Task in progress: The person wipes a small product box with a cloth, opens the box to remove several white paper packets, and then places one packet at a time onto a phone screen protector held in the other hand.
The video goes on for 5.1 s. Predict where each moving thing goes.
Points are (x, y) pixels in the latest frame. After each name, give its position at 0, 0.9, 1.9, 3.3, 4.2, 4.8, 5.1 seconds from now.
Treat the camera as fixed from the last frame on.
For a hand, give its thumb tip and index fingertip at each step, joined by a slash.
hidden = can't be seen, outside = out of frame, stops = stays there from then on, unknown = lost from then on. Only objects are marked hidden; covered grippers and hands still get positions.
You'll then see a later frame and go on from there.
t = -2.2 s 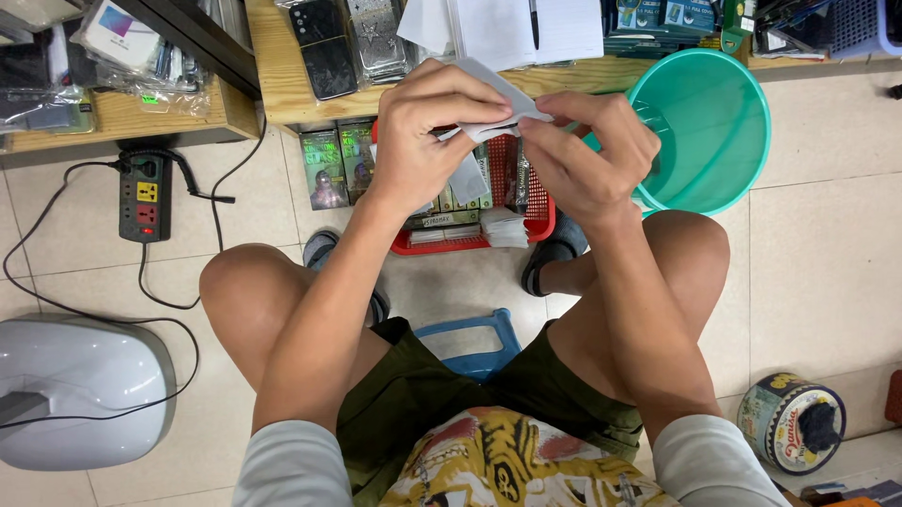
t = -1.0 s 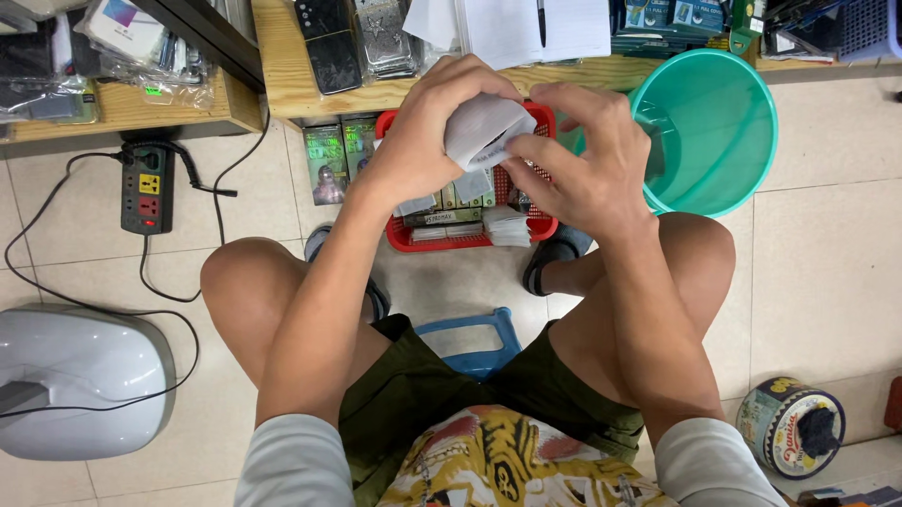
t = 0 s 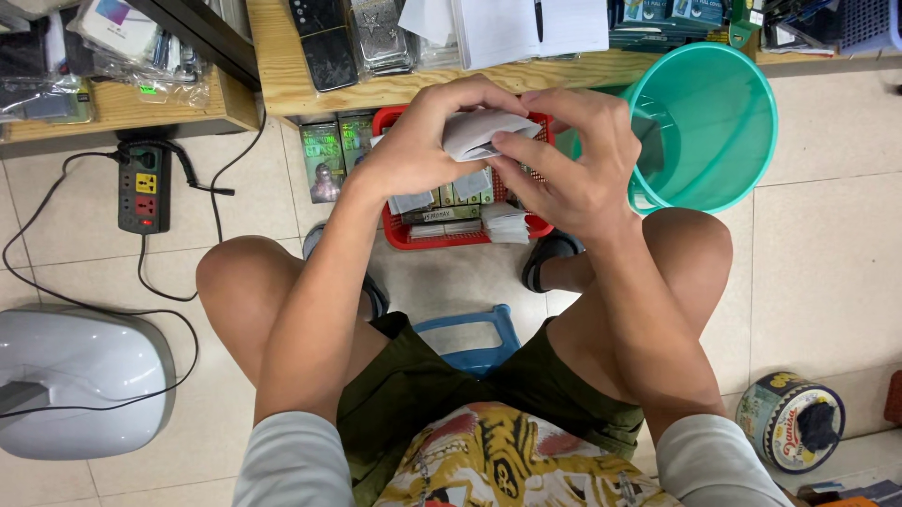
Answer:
white paper sleeve: (488, 132) (472, 144) (502, 133) (500, 164) (473, 131) (457, 100) (438, 108)
black glass screen protector: hidden (492, 162) (523, 130) (589, 70) (653, 77) (538, 140) (523, 143)
left hand: (502, 156)/(524, 115) (448, 155)/(492, 120) (487, 140)/(505, 121) (504, 192)/(488, 191) (474, 76)/(488, 105) (438, 40)/(452, 29) (420, 30)/(413, 88)
right hand: (491, 145)/(499, 136) (494, 164)/(490, 164) (580, 112)/(576, 129) (656, 40)/(619, 54) (758, 27)/(617, 13) (575, 80)/(495, 97) (554, 84)/(480, 104)

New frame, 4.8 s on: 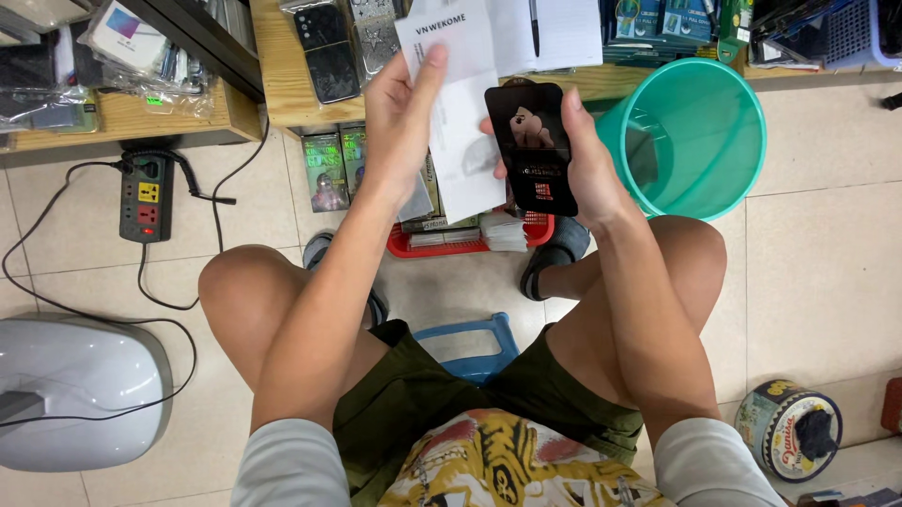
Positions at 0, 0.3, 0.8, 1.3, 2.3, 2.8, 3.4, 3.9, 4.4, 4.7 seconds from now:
white paper sleeve: (457, 110) (439, 117) (489, 160) (493, 164) (518, 191) (512, 178) (490, 175) (489, 163) (498, 135) (477, 153)
black glass screen protector: (534, 148) (520, 150) (658, 84) (619, 89) (604, 86) (564, 106) (503, 159) hidden hidden hidden
left hand: (438, 53)/(451, 43) (421, 44)/(415, 99) (519, 138)/(501, 164) (524, 149)/(506, 172) (542, 164)/(496, 184) (531, 145)/(518, 173) (513, 122)/(512, 144) (509, 117)/(513, 93) (512, 140)/(501, 129) (509, 129)/(503, 106)
right hand: (569, 91)/(493, 107) (549, 94)/(478, 114) (766, 60)/(630, 17) (710, 48)/(585, 34) (697, 60)/(580, 22) (665, 60)/(601, 19) (549, 115)/(527, 105) (510, 133)/(515, 112) (573, 77)/(558, 67) (538, 106)/(512, 98)

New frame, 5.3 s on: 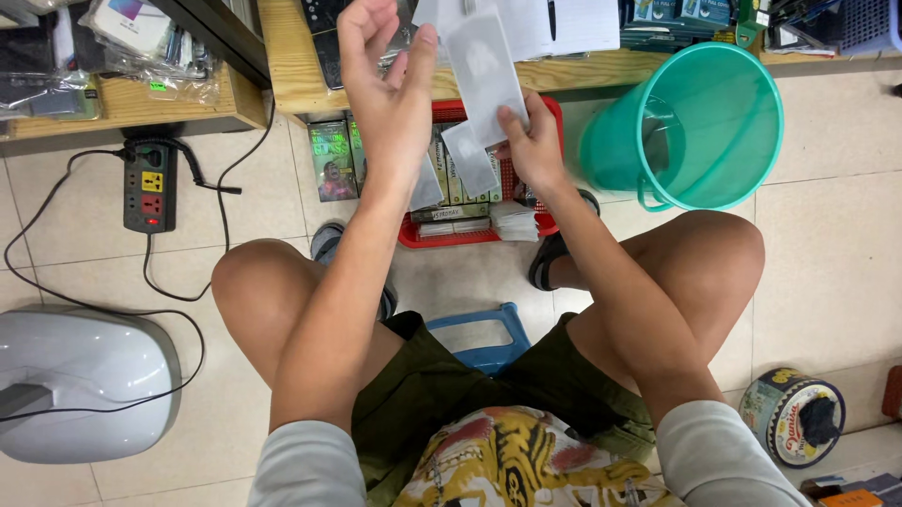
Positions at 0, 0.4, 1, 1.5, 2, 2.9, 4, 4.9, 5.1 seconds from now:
white paper sleeve: (483, 77) (474, 160) (474, 160) hidden hidden hidden hidden hidden hidden
white paper sleeve: hidden hidden hidden hidden hidden (478, 100) (510, 95) (474, 48) (505, 13)
black glass screen protector: hidden hidden hidden hidden hidden hidden (565, 58) (570, 80) (535, 102)
left hand: (430, 32)/(395, 6) (447, 54)/(436, 31) (446, 55)/(438, 35) (449, 55)/(443, 39) (447, 54)/(442, 40) (510, 59)/(481, 36) (510, 141)/(499, 52) (468, 50)/(480, 45) (485, 46)/(499, 34)
right hand: (502, 112)/(501, 104) (482, 179)/(492, 170) (458, 186)/(489, 157) (467, 172)/(473, 160) (438, 144)/(440, 140) (484, 190)/(497, 128) (621, 40)/(609, 48) (630, 57)/(564, 24) (586, 70)/(509, 49)

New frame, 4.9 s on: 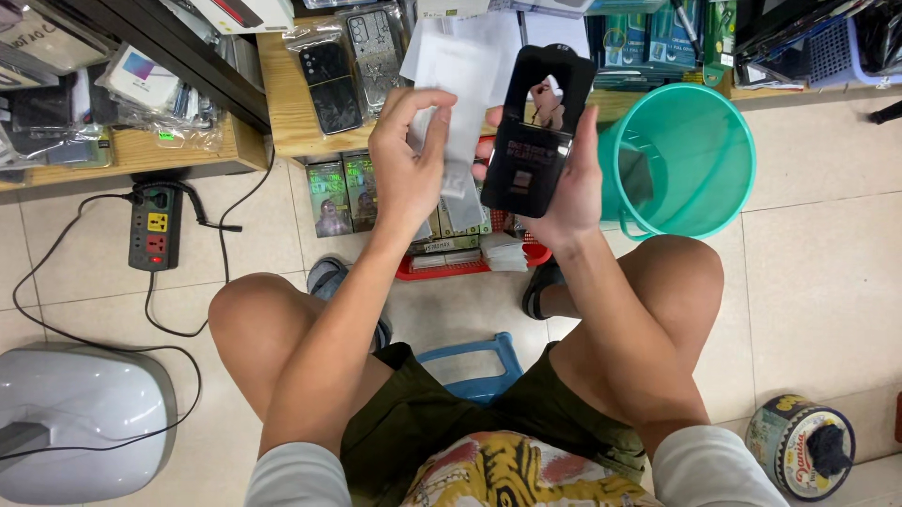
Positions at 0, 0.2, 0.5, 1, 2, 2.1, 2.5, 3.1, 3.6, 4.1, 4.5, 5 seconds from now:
white paper sleeve: (448, 106) (473, 77) (472, 85) (469, 84) (426, 100) (427, 100) (424, 101) (436, 110) (457, 112) (465, 109) stops
black glass screen protector: (537, 131) (507, 150) (502, 153) (498, 150) (476, 127) (478, 127) (477, 128) (496, 118) (484, 107) (473, 109) (477, 111) (479, 113)
left hand: (444, 107)/(453, 103) (456, 105)/(470, 93) (464, 113)/(472, 102) (463, 110)/(472, 97) (429, 94)/(439, 82) (431, 95)/(439, 81) (429, 95)/(439, 81) (428, 92)/(430, 68) (463, 117)/(473, 96) (450, 104)/(444, 74) stops
right hand: (589, 110)/(528, 82) (551, 122)/(482, 104) (540, 128)/(465, 129) (537, 124)/(458, 133) (518, 136)/(444, 142) (525, 129)/(443, 143) (521, 134)/(442, 145) (543, 130)/(464, 135) (483, 145)/(513, 95) (513, 137)/(519, 107) (512, 143)/(520, 115) (512, 145)/(523, 122)

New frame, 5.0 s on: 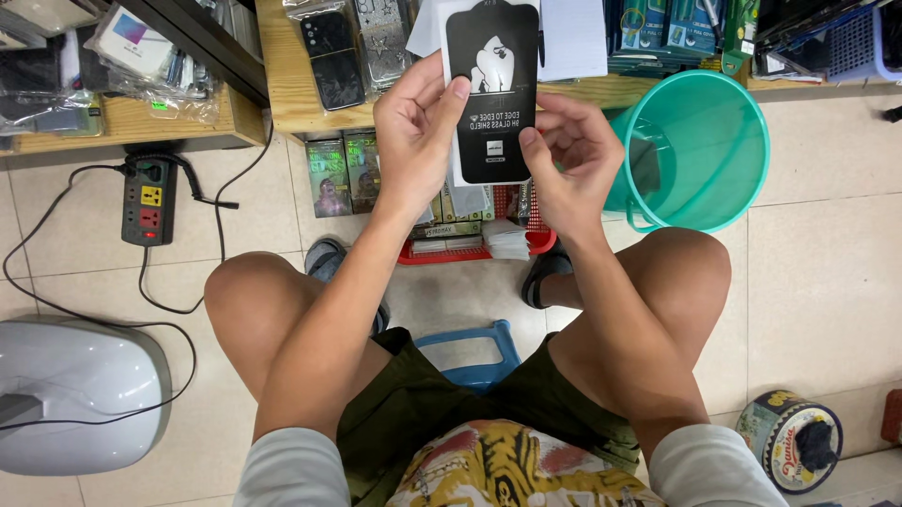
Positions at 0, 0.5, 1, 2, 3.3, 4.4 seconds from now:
white paper sleeve: (485, 90) (485, 96) (483, 107) (516, 142) (564, 175) hidden
black glass screen protector: (493, 92) (494, 95) (519, 99) (581, 108) (681, 89) (597, 93)
left hand: (467, 83)/(464, 45) (469, 83)/(465, 51) (501, 108)/(487, 89) (500, 117)/(487, 137) (523, 150)/(499, 174) (540, 171)/(527, 189)
right hand: (526, 127)/(539, 103) (523, 129)/(536, 104) (480, 146)/(553, 66) (555, 141)/(541, 113) (782, 84)/(644, 28) (671, 88)/(558, 39)

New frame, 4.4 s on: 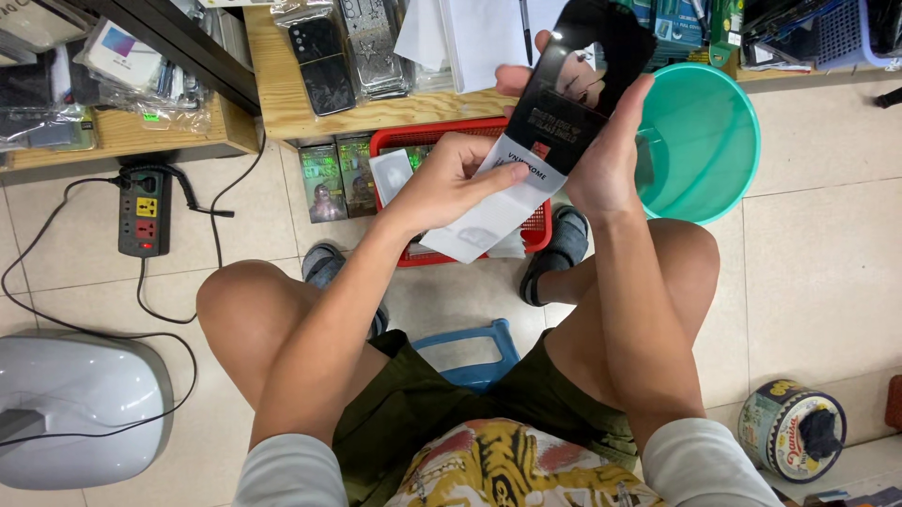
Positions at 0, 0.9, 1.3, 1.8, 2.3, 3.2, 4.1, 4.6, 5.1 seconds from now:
white paper sleeve: (490, 201) (453, 189) (472, 143) (417, 126) (425, 177) (398, 177) hidden hidden hidden
white paper sleeve: hidden hidden hidden hidden hidden hidden (408, 120) (456, 104) (483, 129)
black glass screen protector: hidden hidden hidden hidden hidden hidden hidden (460, 61) (517, 120)
left hand: (526, 170)/(514, 188) (498, 130)/(500, 144) (499, 148)/(499, 125) (461, 96)/(444, 70) (390, 72)/(392, 60) (380, 78)/(390, 69) (431, 88)/(407, 53) (503, 138)/(440, 65) (473, 168)/(482, 86)
right hand: (648, 84)/(538, 39) (500, 138)/(497, 119) (558, 85)/(556, 72) (477, 140)/(489, 88) (469, 181)/(470, 182) (418, 215)/(431, 196) (421, 207)/(444, 170) (492, 178)/(498, 164) (528, 113)/(526, 127)

